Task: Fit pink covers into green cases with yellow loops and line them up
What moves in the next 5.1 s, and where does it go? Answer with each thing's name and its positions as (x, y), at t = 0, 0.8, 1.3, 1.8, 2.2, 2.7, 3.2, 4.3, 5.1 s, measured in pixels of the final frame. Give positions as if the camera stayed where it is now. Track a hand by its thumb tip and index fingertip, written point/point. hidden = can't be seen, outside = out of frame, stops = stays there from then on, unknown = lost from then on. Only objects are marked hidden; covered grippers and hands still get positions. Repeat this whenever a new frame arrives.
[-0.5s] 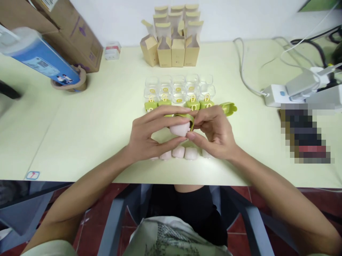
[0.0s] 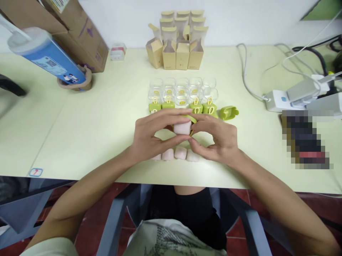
pink cover: (182, 127) (185, 127) (184, 123) (183, 118) (179, 114) (186, 120) (190, 123) (190, 128) (192, 127)
green case with yellow loop: (190, 119) (194, 127) (193, 123) (191, 121) (192, 116) (194, 121) (199, 123) (196, 133) (188, 119)
left hand: (190, 138)/(198, 120) (191, 135)/(199, 123) (189, 133)/(194, 116) (185, 129)/(191, 110) (182, 126)/(186, 104) (188, 129)/(197, 116) (194, 141)/(194, 113) (185, 127)/(188, 123) (188, 125)/(190, 124)
right hand: (189, 136)/(188, 133) (192, 134)/(189, 125) (190, 129)/(193, 121) (184, 135)/(188, 113) (191, 128)/(190, 107) (188, 136)/(193, 116) (189, 133)/(187, 117) (186, 135)/(183, 121) (188, 133)/(190, 131)

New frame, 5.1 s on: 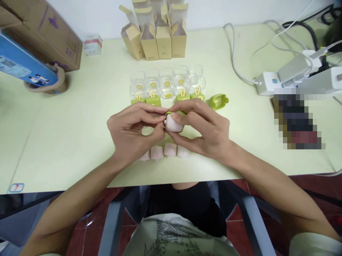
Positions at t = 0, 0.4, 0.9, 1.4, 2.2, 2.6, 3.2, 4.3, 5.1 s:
pink cover: (174, 123) (175, 120) (175, 122) (177, 117) (175, 123) (176, 123) (175, 118) (199, 99) (175, 117)
green case with yellow loop: (169, 115) (168, 110) (171, 112) (168, 114) (175, 112) (176, 113) (166, 115) (166, 111) (166, 111)
left hand: (168, 122)/(170, 120) (171, 124)/(167, 116) (171, 123)/(167, 110) (170, 122)/(174, 105) (176, 128)/(170, 104) (180, 126)/(171, 106) (176, 131)/(173, 97) (166, 119)/(167, 101) (173, 129)/(164, 116)
right hand: (172, 130)/(172, 128) (171, 127)/(167, 113) (174, 123)/(165, 122) (169, 126)/(167, 113) (175, 127)/(162, 125) (176, 126)/(166, 122) (172, 122)/(166, 111) (194, 110)/(190, 88) (178, 129)/(170, 113)

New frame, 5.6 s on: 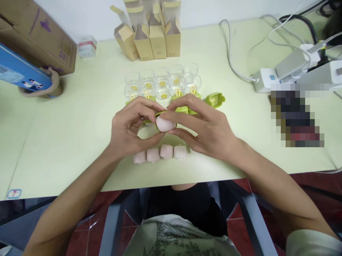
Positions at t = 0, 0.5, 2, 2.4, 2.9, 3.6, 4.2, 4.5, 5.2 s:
pink cover: (165, 123) (164, 121) (160, 122) (175, 98) hidden hidden hidden hidden hidden
green case with yellow loop: (160, 114) (162, 110) (169, 118) (184, 100) (178, 90) (162, 102) stops
left hand: (169, 143)/(158, 124) (163, 135)/(157, 112) (167, 136)/(165, 113) (162, 132)/(170, 117) (108, 87)/(110, 89) (129, 104)/(131, 102) stops
right hand: (171, 127)/(160, 123) (172, 123)/(158, 119) (171, 134)/(160, 118) (173, 116)/(179, 88) (181, 101)/(182, 63) (166, 105)/(160, 103) (169, 96)/(161, 98) (168, 88)/(162, 95) (164, 87)/(158, 90)

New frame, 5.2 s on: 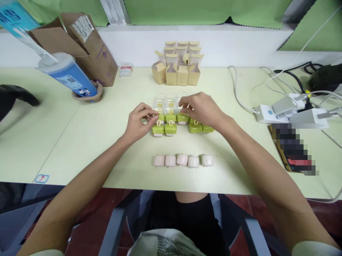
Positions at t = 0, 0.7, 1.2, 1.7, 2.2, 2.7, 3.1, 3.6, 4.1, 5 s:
pink cover: (159, 161) (159, 161) (159, 161) (159, 161) (159, 161) (159, 161) (159, 161) (152, 150) (177, 121) (186, 136)
green case with yellow loop: (221, 125) (221, 125) (221, 125) (221, 125) (221, 125) (221, 125) (225, 126) (226, 132) (245, 112) (202, 130)
left hand: (159, 116)/(159, 114) (154, 112)/(153, 106) (156, 111)/(154, 105) (154, 110)/(153, 98) (154, 110)/(154, 99) (152, 108)/(150, 101) (170, 173)/(169, 151) (155, 153)/(158, 144) (183, 127)/(184, 112) (188, 144)/(190, 133)
right hand: (186, 108)/(180, 109) (185, 102)/(179, 103) (185, 102)/(179, 105) (198, 98)/(194, 96) (198, 101)/(194, 103) (209, 96)/(203, 94) (221, 129)/(221, 124) (225, 128)/(217, 121) (238, 108)/(241, 109) (195, 142)/(195, 116)

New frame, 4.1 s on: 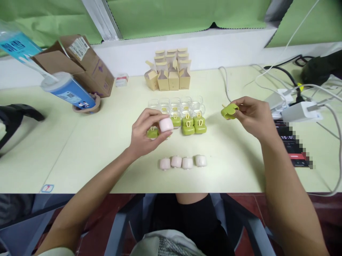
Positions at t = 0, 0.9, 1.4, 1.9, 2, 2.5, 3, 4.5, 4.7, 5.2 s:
pink cover: (166, 125) (176, 139) (179, 141) (181, 141) (180, 141) (177, 143) (176, 145) (177, 142) (176, 142) (184, 133)
green case with yellow loop: (230, 112) (187, 133) (188, 138) (189, 140) (188, 140) (184, 140) (180, 139) (184, 139) (182, 140) (193, 133)
left hand: (172, 131)/(171, 116) (178, 146)/(177, 136) (176, 144)/(182, 135) (178, 146)/(180, 137) (178, 146)/(180, 136) (183, 154)/(184, 140) (184, 153)/(182, 140) (184, 153)/(182, 136) (180, 147)/(182, 142) (151, 123)/(153, 128)
right hand: (225, 108)/(230, 108) (185, 144)/(183, 119) (188, 146)/(179, 127) (185, 149)/(176, 125) (184, 150)/(176, 124) (184, 150)/(179, 125) (183, 151)/(180, 143) (180, 152)/(175, 130) (179, 150)/(175, 133) (185, 143)/(186, 127)

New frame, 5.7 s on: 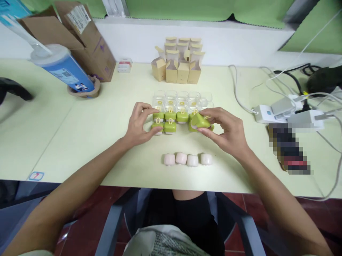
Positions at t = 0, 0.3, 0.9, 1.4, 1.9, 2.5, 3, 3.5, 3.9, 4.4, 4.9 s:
pink cover: (191, 126) (189, 128) (185, 131) (182, 134) (182, 134) (182, 134) hidden hidden hidden hidden hidden
green case with yellow loop: (199, 122) (183, 125) (182, 127) (182, 128) (182, 128) (182, 128) hidden hidden hidden hidden hidden
pink cover: (169, 159) (169, 159) (169, 159) (169, 159) (169, 159) (168, 159) (191, 120) (184, 127) stops
green case with yellow loop: (196, 117) (196, 117) (196, 117) (196, 117) (195, 129) (218, 106) (207, 120) (198, 126) (198, 127) (196, 128) (195, 125)
green case with yellow loop: hidden hidden hidden (196, 126) (198, 146) stops
left hand: (166, 131)/(159, 112) (169, 133)/(168, 123) (168, 135)/(168, 125) (153, 115)/(156, 113) (153, 114)/(155, 115) (168, 164)/(173, 156) (189, 126)/(207, 111) (185, 134)/(185, 121) (182, 133)/(188, 123) (184, 134)/(184, 125) (183, 133)/(190, 129)
right hand: (197, 130)/(198, 115) (180, 131)/(179, 123) (185, 129)/(182, 119) (190, 133)/(189, 116) (196, 134)/(196, 133) (226, 103)/(216, 95) (208, 125)/(206, 112) (193, 138)/(197, 119) (196, 137)/(198, 120) (191, 142)/(191, 122) (194, 134)/(194, 119)

